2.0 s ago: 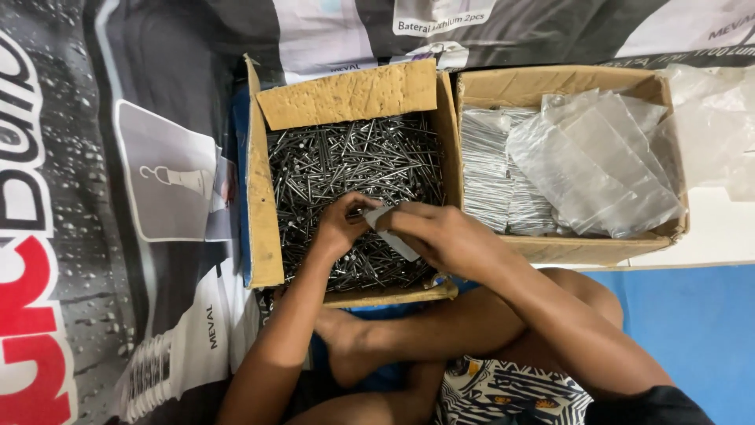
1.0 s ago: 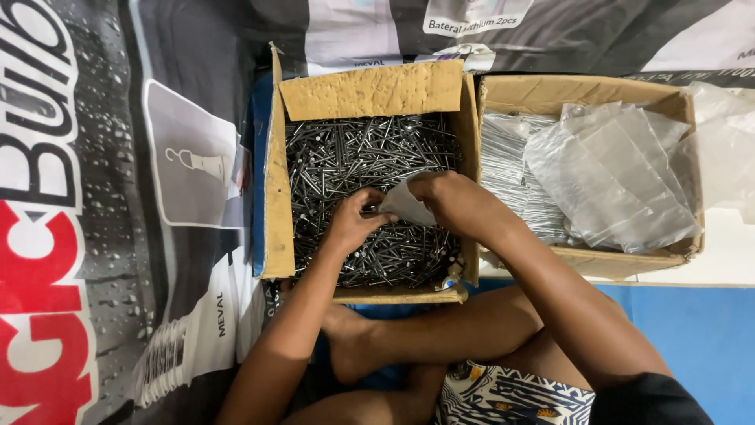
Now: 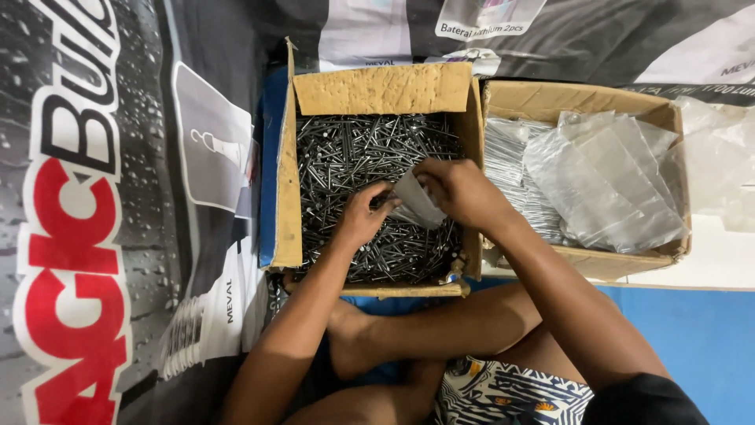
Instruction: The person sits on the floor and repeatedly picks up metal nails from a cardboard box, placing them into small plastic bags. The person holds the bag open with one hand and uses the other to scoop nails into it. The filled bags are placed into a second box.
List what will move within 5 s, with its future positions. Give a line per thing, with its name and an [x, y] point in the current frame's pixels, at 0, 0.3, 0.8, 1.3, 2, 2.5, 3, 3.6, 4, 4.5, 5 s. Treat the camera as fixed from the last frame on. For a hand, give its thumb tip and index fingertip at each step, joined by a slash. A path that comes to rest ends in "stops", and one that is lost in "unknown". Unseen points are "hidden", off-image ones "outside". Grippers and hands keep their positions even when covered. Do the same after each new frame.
small clear plastic bag of nails: [415, 201] [422, 199] [414, 197] [418, 186] [415, 192] [421, 195] [404, 188] [417, 195] [421, 191] [409, 201] [409, 204]
left hand: [397, 202]/[395, 190] [395, 198]/[398, 191] [402, 215]/[395, 192] [391, 202]/[395, 197] [384, 198]/[389, 187] [392, 198]/[395, 182] [383, 189]/[381, 170] [392, 188]/[390, 184] [407, 187]/[388, 184] [390, 193]/[402, 197] [397, 193]/[411, 197]
right hand: [421, 183]/[411, 179] [441, 222]/[438, 207] [442, 212]/[430, 204] [451, 199]/[461, 170] [440, 225]/[444, 211] [452, 213]/[452, 209] [446, 217]/[444, 211] [432, 212]/[427, 208] [441, 209]/[434, 205] [426, 225]/[416, 211] [412, 224]/[409, 219]

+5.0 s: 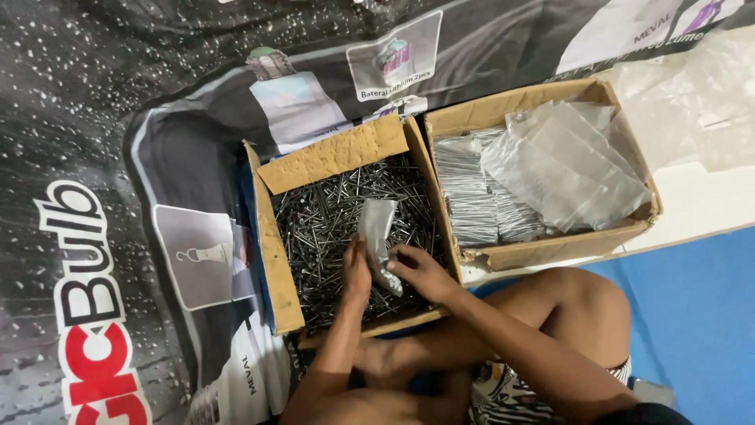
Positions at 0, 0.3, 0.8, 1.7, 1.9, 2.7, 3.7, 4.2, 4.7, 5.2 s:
small clear plastic bag of nails: [377, 244] [374, 243] [379, 244] [363, 236] [360, 234] [352, 228] [347, 228] [353, 226] [374, 224] [373, 223]
left hand: [365, 238]/[381, 237] [363, 239]/[374, 243] [364, 238]/[380, 238] [343, 237]/[352, 230] [341, 236]/[351, 230] [332, 237]/[342, 231] [329, 238]/[330, 234] [332, 238]/[336, 230] [359, 232]/[350, 223] [377, 242]/[359, 221]
right hand: [383, 263]/[381, 257] [383, 270]/[380, 260] [392, 254]/[381, 254] [392, 260]/[388, 258] [391, 262]/[388, 257] [386, 265]/[384, 240] [392, 256]/[384, 244] [395, 253]/[390, 237] stops

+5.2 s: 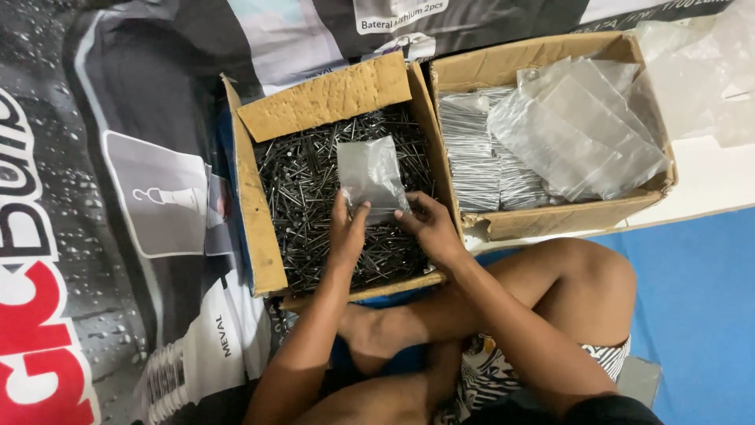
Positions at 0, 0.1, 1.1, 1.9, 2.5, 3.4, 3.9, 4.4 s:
small clear plastic bag of nails: [370, 179] [370, 181] [372, 179] [386, 185] [387, 205] [383, 197] [381, 196] [391, 215]
left hand: [373, 201]/[354, 178] [375, 197]/[350, 178] [361, 211]/[343, 181] [367, 219]/[362, 189] [370, 216]/[375, 200] [365, 212]/[374, 187] [373, 217]/[369, 195] [379, 220]/[379, 205]
right hand: [390, 211]/[393, 196] [389, 213]/[392, 196] [406, 204]/[396, 195] [407, 208]/[402, 201] [424, 215]/[415, 180] [379, 230]/[365, 209] [422, 207]/[373, 187] [410, 249]/[393, 243]

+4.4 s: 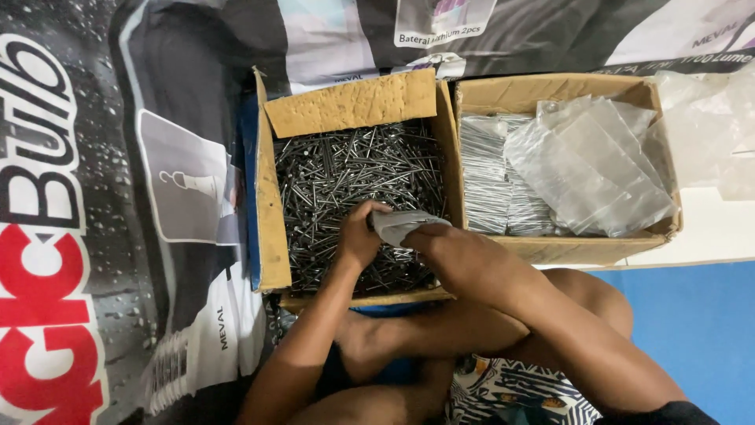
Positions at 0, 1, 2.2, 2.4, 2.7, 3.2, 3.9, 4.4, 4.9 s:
right hand: [423, 262]/[406, 253] [400, 273]/[398, 247] [424, 128]/[417, 123] [408, 152]/[400, 148] [396, 191]/[390, 176] [397, 180]/[392, 172] [430, 181]/[429, 178] [420, 247]/[405, 246] [440, 198]/[424, 185]

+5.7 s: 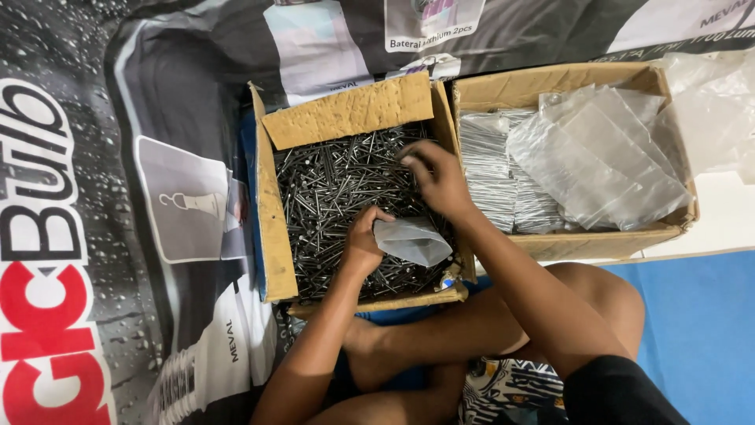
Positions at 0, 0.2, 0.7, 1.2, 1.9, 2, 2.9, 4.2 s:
small clear plastic bag of nails: [412, 241] [411, 239] [407, 239] [407, 239] [399, 230] [399, 230] [412, 232] [412, 241]
steel nail: hidden [415, 194] [407, 239] [406, 235] hidden hidden hidden hidden
right hand: [401, 158]/[397, 157] [421, 186]/[434, 150] [435, 250]/[424, 249] [431, 241]/[425, 244] [405, 248]/[402, 248] [400, 242]/[390, 238] [426, 179]/[410, 168] [408, 173]/[404, 165]

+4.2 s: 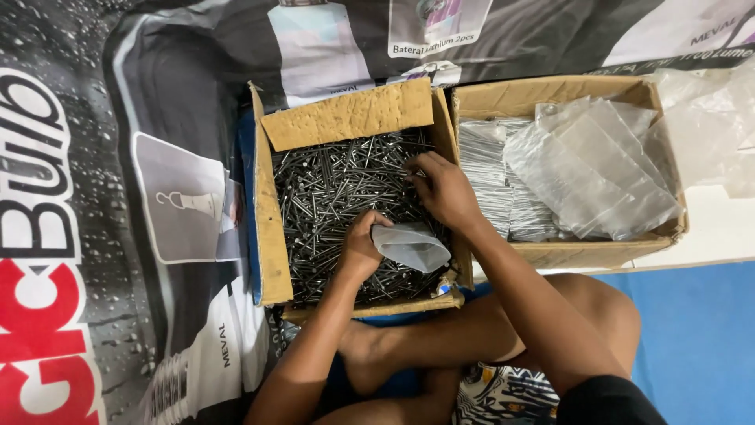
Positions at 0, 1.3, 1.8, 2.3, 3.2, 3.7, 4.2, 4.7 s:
small clear plastic bag of nails: [409, 247] [410, 244] [410, 246] [405, 246] [400, 244] [395, 237] [398, 238] [402, 237]
steel nail: hidden [406, 174] [434, 228] [417, 254] [401, 242] hidden hidden hidden
right hand: [409, 179]/[405, 171] [418, 182]/[422, 184] [445, 238]/[436, 222] [441, 268]/[438, 260] [419, 247]/[426, 252] [408, 243]/[414, 241] [418, 250]/[413, 240] [417, 262]/[419, 235]

